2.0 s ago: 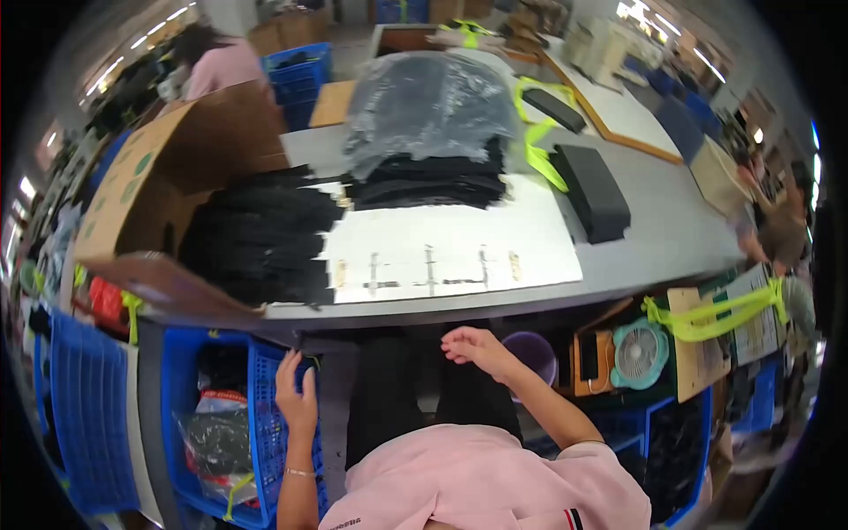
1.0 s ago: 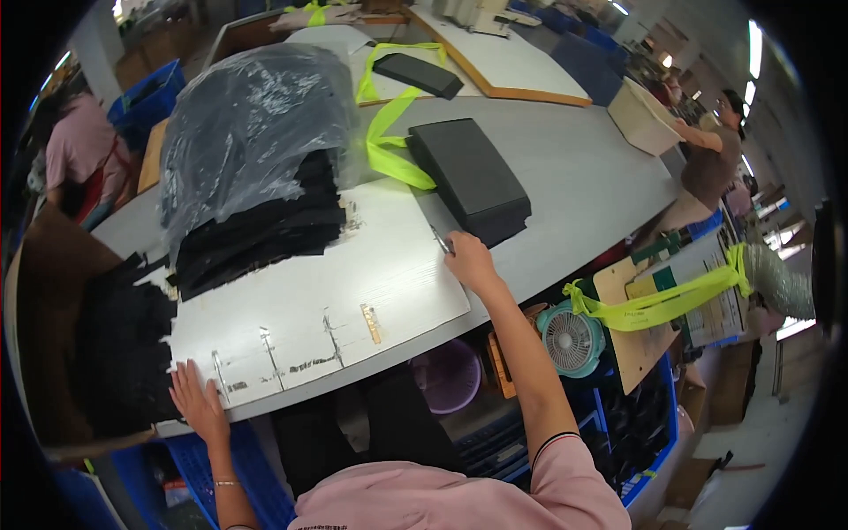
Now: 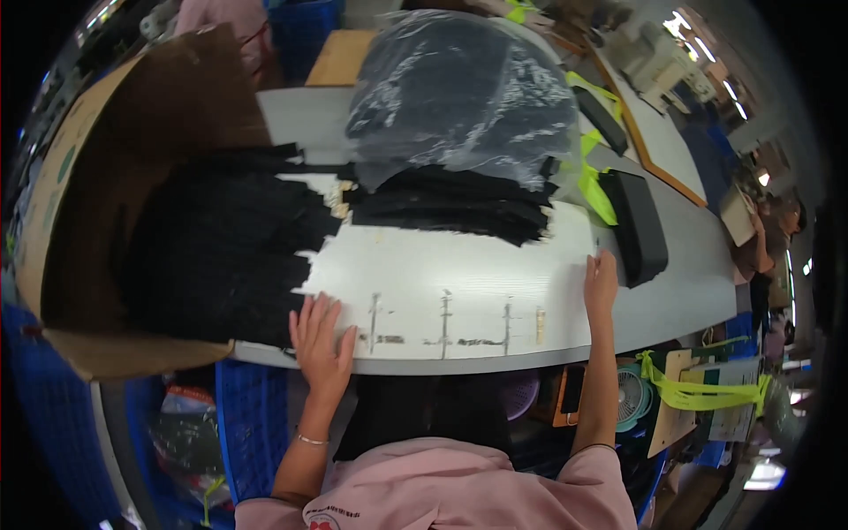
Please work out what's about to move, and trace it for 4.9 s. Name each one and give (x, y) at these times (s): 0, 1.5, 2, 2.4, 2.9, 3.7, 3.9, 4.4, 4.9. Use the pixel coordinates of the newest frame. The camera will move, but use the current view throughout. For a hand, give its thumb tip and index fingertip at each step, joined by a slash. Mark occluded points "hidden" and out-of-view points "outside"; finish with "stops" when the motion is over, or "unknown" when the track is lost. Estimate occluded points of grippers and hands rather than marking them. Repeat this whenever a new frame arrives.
pen: (598, 252) (547, 402) (495, 362) (527, 357) (533, 351) (422, 316) (422, 312) (425, 304) (417, 309)
black zipper: hidden (293, 267) (421, 314) (438, 310) (428, 317) (443, 319) stops
left hand: (348, 327)/(336, 303) (363, 285)/(374, 269) (465, 339)/(473, 315) (391, 338)/(376, 302) (389, 345)/(373, 311) (396, 347)/(375, 313) stops
right hand: (591, 258)/(597, 260) (531, 381)/(520, 372) (483, 348)/(496, 329) (513, 345)/(520, 328) (511, 330)/(506, 310) (394, 299)/(396, 298) stops

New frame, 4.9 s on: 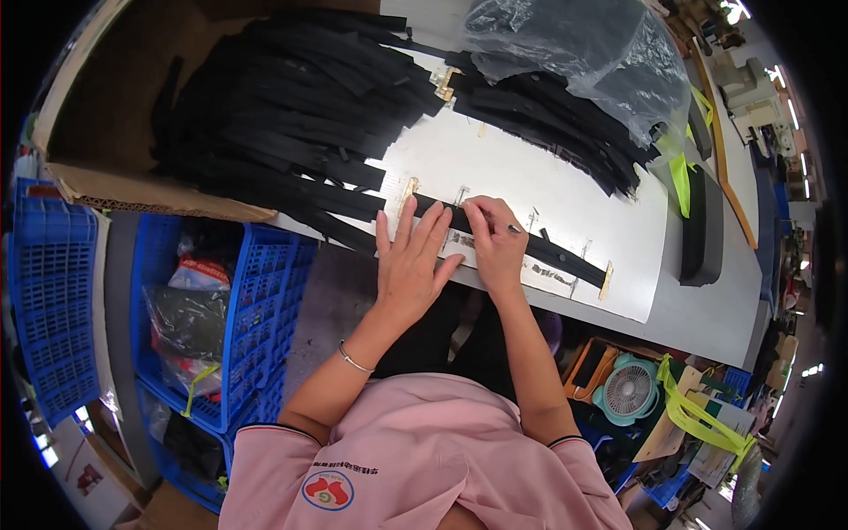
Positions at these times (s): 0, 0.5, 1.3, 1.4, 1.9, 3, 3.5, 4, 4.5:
pen: (494, 220) (483, 222) (552, 239) (553, 238) (547, 239) (611, 264) (595, 259) (595, 263) (586, 260)
left hand: (456, 259)/(447, 214) (451, 257)/(444, 213) (445, 253)/(437, 211) (447, 253)/(437, 210) (511, 257)/(517, 233) (495, 240)/(498, 236) (559, 261)/(565, 255) stops
right hand: (469, 208)/(471, 204) (457, 216)/(455, 218) (530, 225)/(527, 234) (529, 223)/(527, 232) (529, 226)/(526, 232) (596, 248)/(585, 253) (581, 245)/(572, 253) (586, 249)/(575, 255) (574, 250)/(566, 256)

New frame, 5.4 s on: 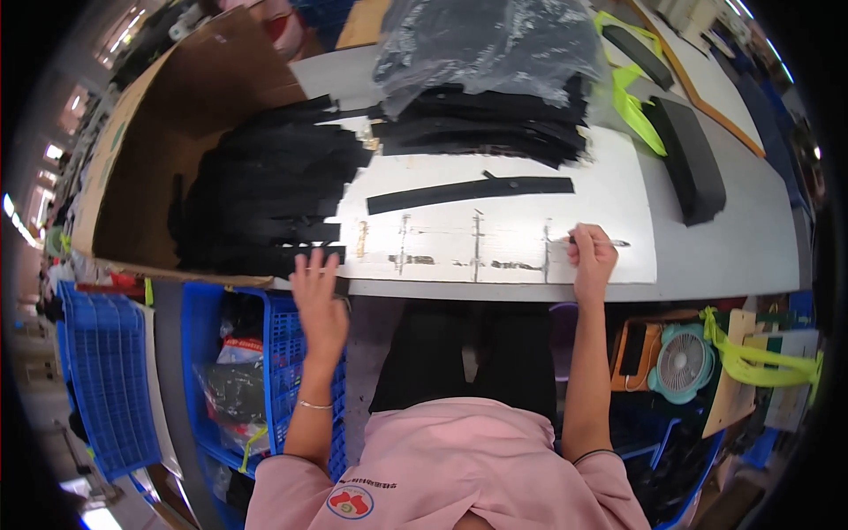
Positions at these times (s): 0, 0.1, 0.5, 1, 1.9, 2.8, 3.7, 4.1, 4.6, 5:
pen: (596, 241) (598, 239) (566, 228) (560, 216) (584, 229) (566, 289) (564, 288) (446, 226) (439, 229) (436, 238)
left hand: (327, 301)/(333, 258) (319, 284)/(321, 259) (288, 257)/(292, 247) (301, 269)/(301, 249) (312, 247)/(319, 230) (465, 285)/(460, 249) (423, 282)/(407, 245) (429, 281)/(400, 241) stops
right hand: (579, 226)/(571, 231) (575, 226)/(568, 230) (548, 216)/(541, 221) (545, 206)/(540, 215) (564, 214)/(559, 217) (553, 281)/(563, 259) (541, 259)/(536, 240) (420, 226)/(420, 229) (415, 231)/(419, 229) (413, 241)/(415, 242)

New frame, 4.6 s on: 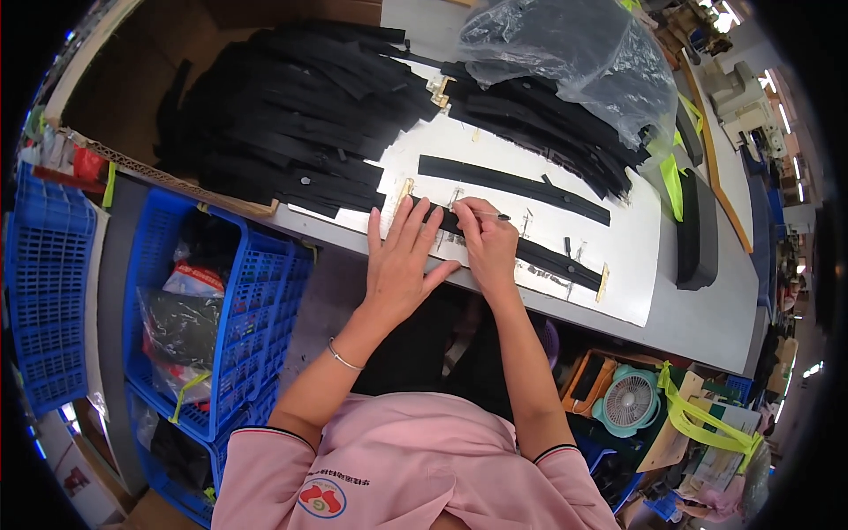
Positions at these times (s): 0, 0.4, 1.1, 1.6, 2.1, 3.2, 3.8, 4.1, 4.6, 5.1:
pen: (482, 215) (476, 223) (551, 243) (542, 241) (535, 247) (597, 268) (589, 268) (586, 272) (603, 283) (612, 282)
black zipper: (510, 244) (508, 246) (506, 244) (504, 245) (503, 245) (502, 246) (499, 246) (497, 247) (502, 244) (520, 191)
left hand: (452, 263)/(437, 213) (449, 264)/(435, 212) (444, 264)/(431, 210) (501, 287)/(499, 242) (495, 280)/(500, 241) (559, 274)/(566, 264) (555, 272)/(562, 264) (554, 272)/(562, 263) (553, 275)/(565, 257) (560, 227)/(561, 199)
right hand: (458, 207)/(459, 206) (452, 217)/(449, 219) (533, 233)/(523, 236) (526, 229)/(521, 236) (518, 237)/(515, 243) (584, 254)/(572, 258) (577, 254)/(569, 257) (573, 262)/(565, 268) (584, 268)/(572, 274) (602, 266)/(588, 266)

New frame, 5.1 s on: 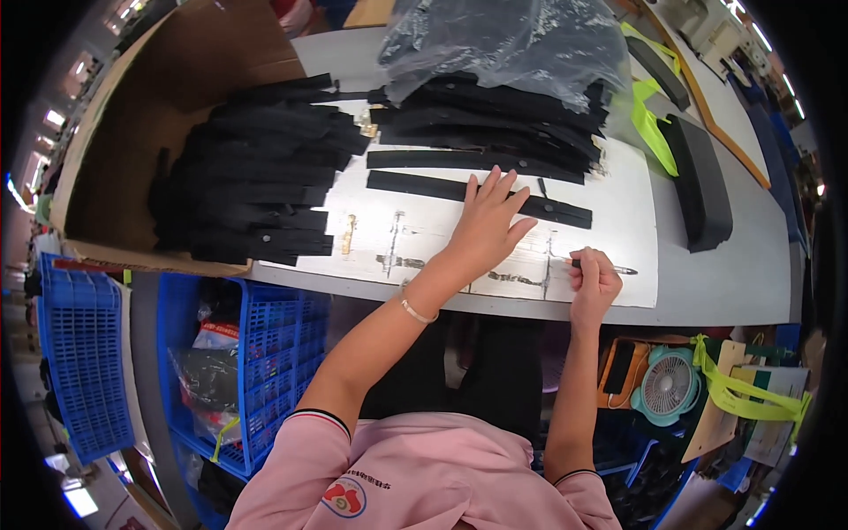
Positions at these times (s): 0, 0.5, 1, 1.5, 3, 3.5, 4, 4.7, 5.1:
pen: (603, 266) (601, 262) (572, 293) (567, 313) (437, 229) (432, 234) (514, 234) (493, 232) (494, 240)
black zipper: (238, 242) (239, 240) (409, 247) (475, 249) (447, 253) (450, 252) (456, 253) (465, 254) (470, 254)
left hand: (527, 220)/(522, 190) (298, 250)/(299, 231) (507, 269)/(517, 242) (456, 287)/(450, 242) (415, 279)/(387, 234) stops
right hand: (586, 251)/(572, 255) (585, 246)/(572, 247) (559, 257)/(563, 239) (563, 295)/(578, 272) (409, 230)/(411, 231) (409, 241)/(408, 248) (490, 230)/(488, 236) (475, 228)/(476, 233) (475, 240)/(475, 244)

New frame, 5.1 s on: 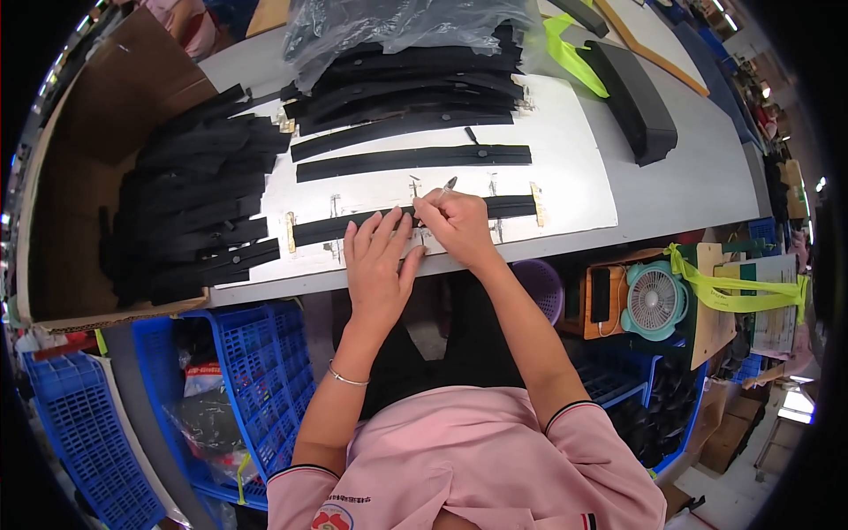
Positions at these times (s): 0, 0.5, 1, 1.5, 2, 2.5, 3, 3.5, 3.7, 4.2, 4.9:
pen: (436, 199) (454, 204) (527, 187) (516, 191) (515, 202) (557, 201) (559, 202) (550, 193) (534, 211) (486, 264) (532, 259)
black zipper: (413, 216) (427, 213) (440, 211) (444, 206) (441, 207) (401, 209) (397, 171) (399, 164) (412, 161) (419, 147) (419, 147)
black zipper: hidden hidden hidden hidden hidden (199, 274) (199, 274) (189, 272) (256, 251) (360, 225) (422, 197)
left hand: (418, 250)/(408, 220) (415, 249)/(406, 220) (439, 239)/(436, 214) (484, 217)/(483, 207) (485, 217)/(485, 206) (485, 225)/(482, 198) (346, 236)/(348, 196) (277, 240)/(270, 229) (359, 221)/(356, 210) (451, 228)/(455, 203) (447, 213)/(433, 178)
right hand: (418, 203)/(419, 208) (438, 205)/(435, 213) (505, 182)/(497, 192) (498, 186)/(494, 192) (497, 199)/(497, 209) (535, 191)/(523, 204) (534, 178)/(526, 162) (529, 171)/(522, 154) (526, 178)/(520, 162) (471, 238)/(474, 211) (520, 232)/(528, 209)

